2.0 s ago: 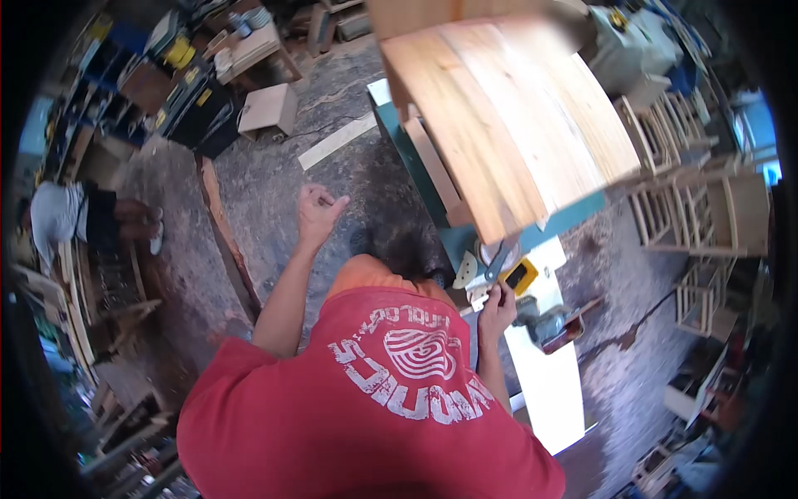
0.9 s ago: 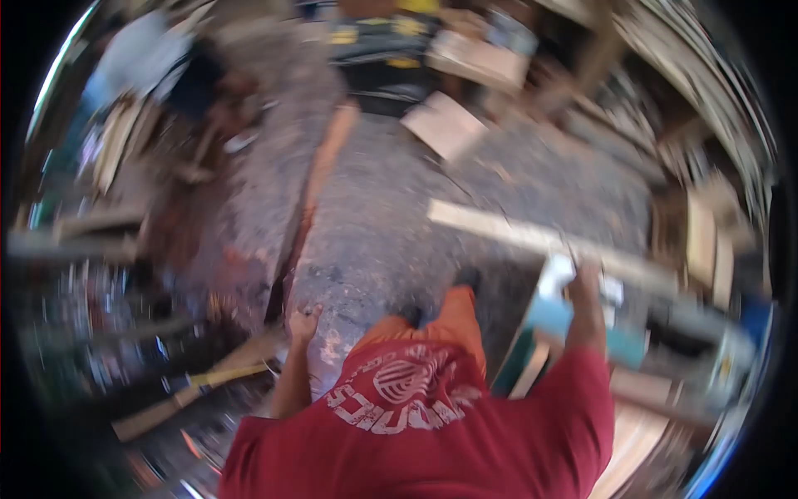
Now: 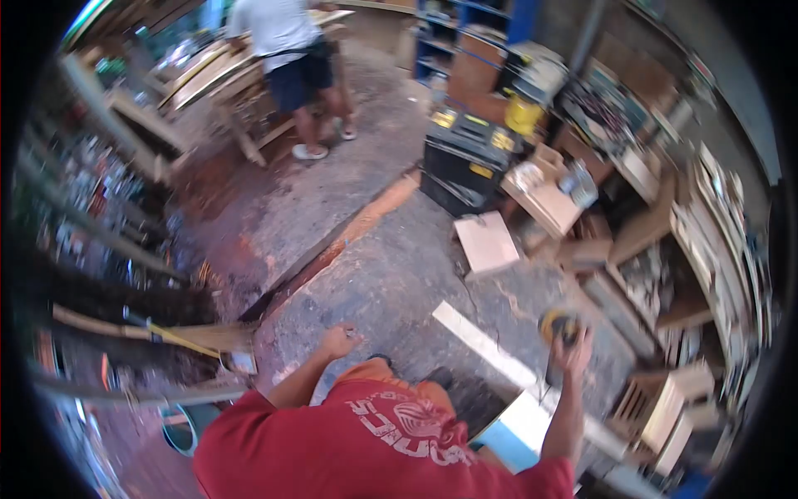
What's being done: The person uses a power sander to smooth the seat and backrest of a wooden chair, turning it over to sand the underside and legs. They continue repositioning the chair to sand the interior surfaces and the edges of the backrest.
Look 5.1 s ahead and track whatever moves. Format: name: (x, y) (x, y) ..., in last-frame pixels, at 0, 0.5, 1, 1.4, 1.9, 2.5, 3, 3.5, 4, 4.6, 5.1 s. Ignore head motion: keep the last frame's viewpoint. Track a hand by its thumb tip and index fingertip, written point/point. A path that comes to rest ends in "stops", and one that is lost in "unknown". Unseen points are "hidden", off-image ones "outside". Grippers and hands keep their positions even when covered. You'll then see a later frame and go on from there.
yellow and black orbital sander: (561, 331) (576, 374) outside hidden hidden outside outside outside outside outside outside
left hand: (361, 341)/(352, 328) (348, 326)/(348, 316) (500, 458)/(537, 423) outside (482, 481)/(480, 475) outside unknown
right hand: (559, 337)/(577, 319) (561, 382)/(608, 370) unknown

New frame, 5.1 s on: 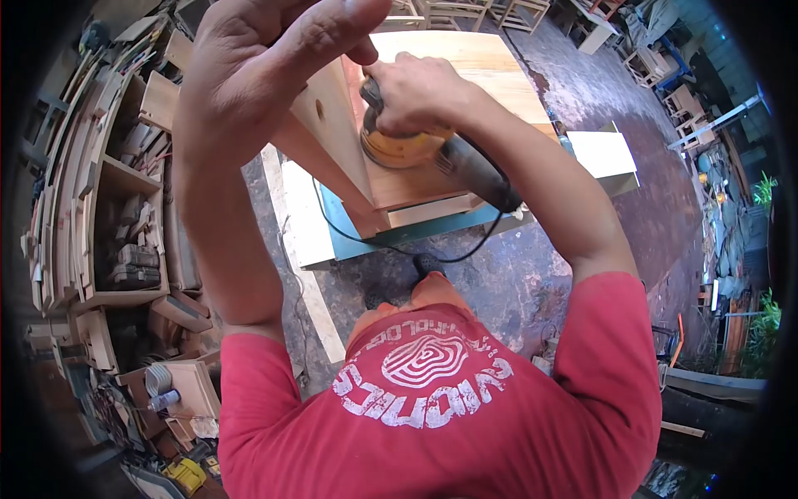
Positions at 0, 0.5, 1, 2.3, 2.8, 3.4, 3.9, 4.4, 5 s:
yellow and black orbital sander: (399, 127) (380, 85) (382, 78) (359, 22) (362, 34) (377, 71) (364, 27) stops
right hand: (392, 120)/(387, 85) (360, 69)/(355, 38) (362, 61)/(358, 31) (349, 11)/outside (350, 21)/outside (361, 57)/(349, 34) (350, 13)/outside (350, 22)/outside (353, 21)/outside

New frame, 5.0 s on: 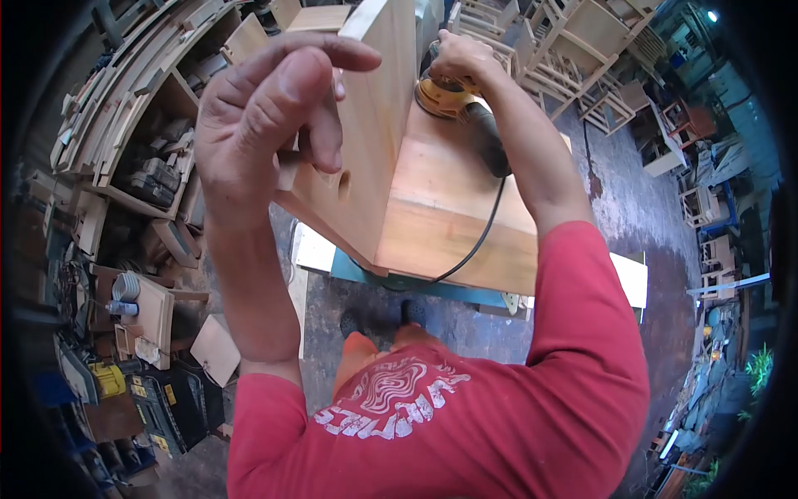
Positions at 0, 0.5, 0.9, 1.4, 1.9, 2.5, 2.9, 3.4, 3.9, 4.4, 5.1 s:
yellow and black orbital sander: (445, 87) (412, 236) (442, 101) (418, 241) (461, 233) (456, 247) (468, 266) (527, 282) (522, 200) (440, 69) (419, 197)
left hand: (295, 53)/(366, 55) (289, 65)/(365, 71) (293, 61)/(364, 59) (300, 69)/(360, 77) (325, 81)/(371, 87) (317, 85)/(360, 88) (304, 55)/(350, 56) (267, 19)/(364, 54) (424, 49)/(388, 5) (424, 73)/(338, 23) (470, 96)/(386, 15)
right hand: (440, 76)/(445, 42) (416, 233)/(409, 179) (438, 88)/(445, 59) (424, 234)/(425, 183) (464, 216)/(473, 172) (458, 238)/(463, 190) (473, 264)/(483, 212) (532, 273)/(546, 229) (523, 188)/(519, 145) (461, 57)/(457, 61) (445, 194)/(453, 182)

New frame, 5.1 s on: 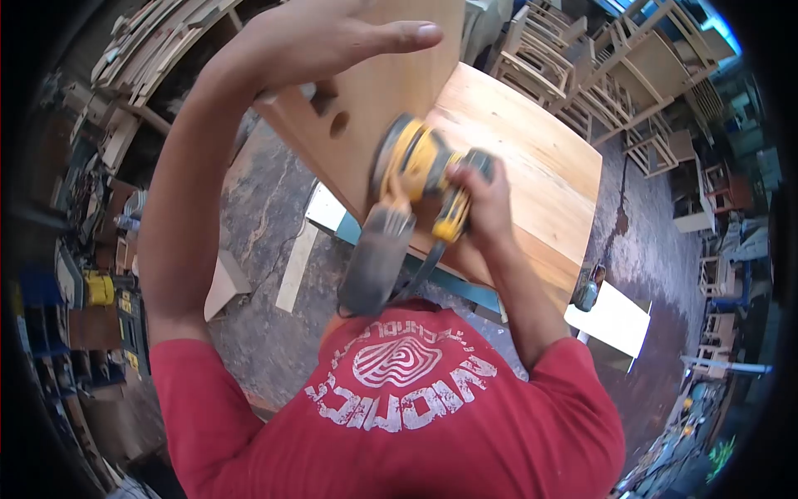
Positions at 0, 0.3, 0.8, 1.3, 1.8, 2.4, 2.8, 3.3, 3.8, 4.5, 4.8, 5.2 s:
yellow and black orbital sander: (426, 165) (416, 199) (485, 53) (416, 185) (439, 221) (478, 190) (560, 252) (549, 120) (509, 76) (596, 215) (529, 261) (392, 247)
left hand: (465, 42)/outside (420, 36)/outside (445, 69)/outside (473, 116)/outside (438, 125)/outside (426, 125)/outside (425, 126)/outside (415, 138)/outside (417, 135)/outside (449, 108)/outside (457, 142)/outside (407, 107)/(400, 18)
right hand: (452, 166)/(466, 159) (440, 198)/(457, 181) (503, 44)/(495, 46) (448, 182)/(459, 170) (443, 230)/(447, 172) (484, 186)/(497, 141) (567, 249)/(592, 216) (545, 102)/(563, 75) (505, 59)/(516, 38) (608, 203)/(626, 176) (544, 262)/(564, 223) (398, 261)/(410, 206)

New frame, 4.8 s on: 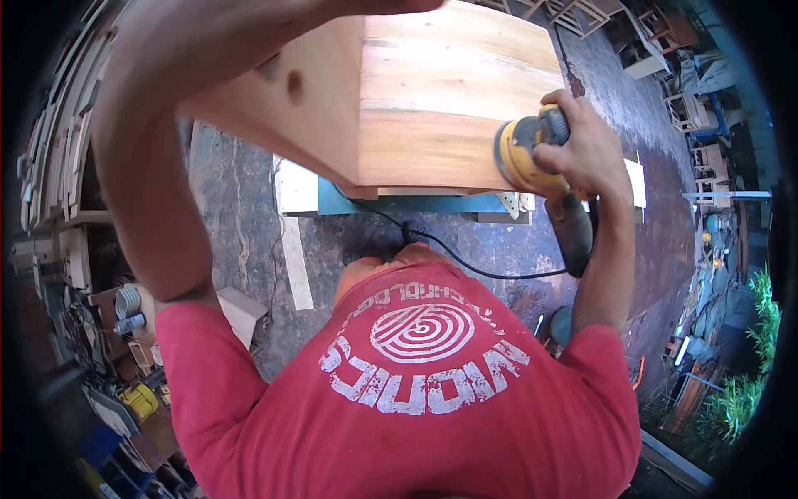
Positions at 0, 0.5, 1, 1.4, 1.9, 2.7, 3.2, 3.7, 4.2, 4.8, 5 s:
yellow and black orbital sander: (534, 150) (398, 195) (515, 208) (392, 238) (344, 236) (385, 239) (340, 237) (284, 221) (244, 141) (215, 38) (205, 18)
left hand: (462, 34)/outside (376, 17)/outside (388, 1)/outside outside outside outside outside outside (182, 61)/outside (206, 51)/(217, 41) (198, 27)/(215, 9)
right hand: (550, 146)/(551, 101) (413, 206)/(397, 143) (524, 221)/(553, 173) (375, 254)/(425, 264) (339, 254)/(382, 261) (376, 257)/(423, 272) (335, 255)/(380, 266) (278, 238)/(305, 233) (235, 145)/(258, 126) (203, 51)/(219, 31) (194, 32)/(208, 13)

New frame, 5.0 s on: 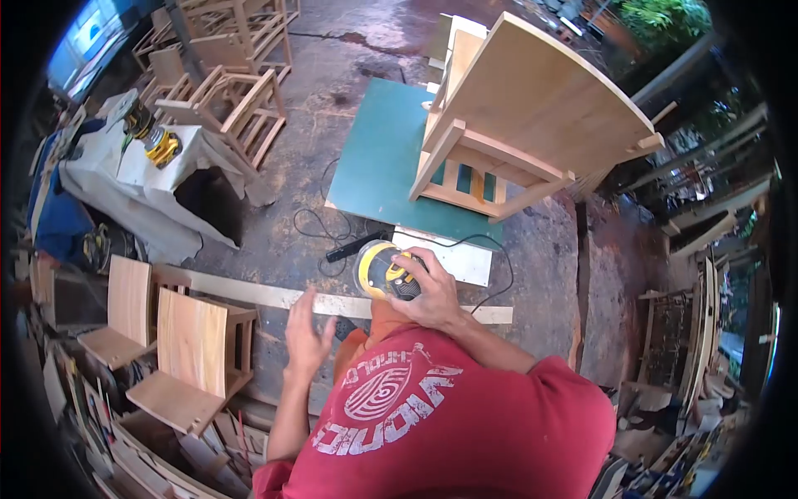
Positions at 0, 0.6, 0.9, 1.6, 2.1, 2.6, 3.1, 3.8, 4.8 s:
yellow and black orbital sander: (389, 272) (358, 231) (361, 183) (351, 132) (336, 96) (377, 120) (370, 95) (364, 95) (374, 94)
left hand: (331, 319)/(309, 288) (369, 254)/(366, 216) (368, 212)/(364, 178) (328, 145)/(355, 109) (307, 83)/(332, 98) (360, 105)/(355, 104) (348, 87)/(340, 70) (353, 94)/(340, 73) (358, 96)/(354, 76)
right hand: (393, 297)/(396, 260) (349, 255)/(363, 205) (354, 215)/(393, 159) (316, 148)/(369, 131) (300, 108)/(341, 89) (336, 148)/(368, 110) (328, 143)/(366, 106) (331, 130)/(347, 106) (541, 1)/outside

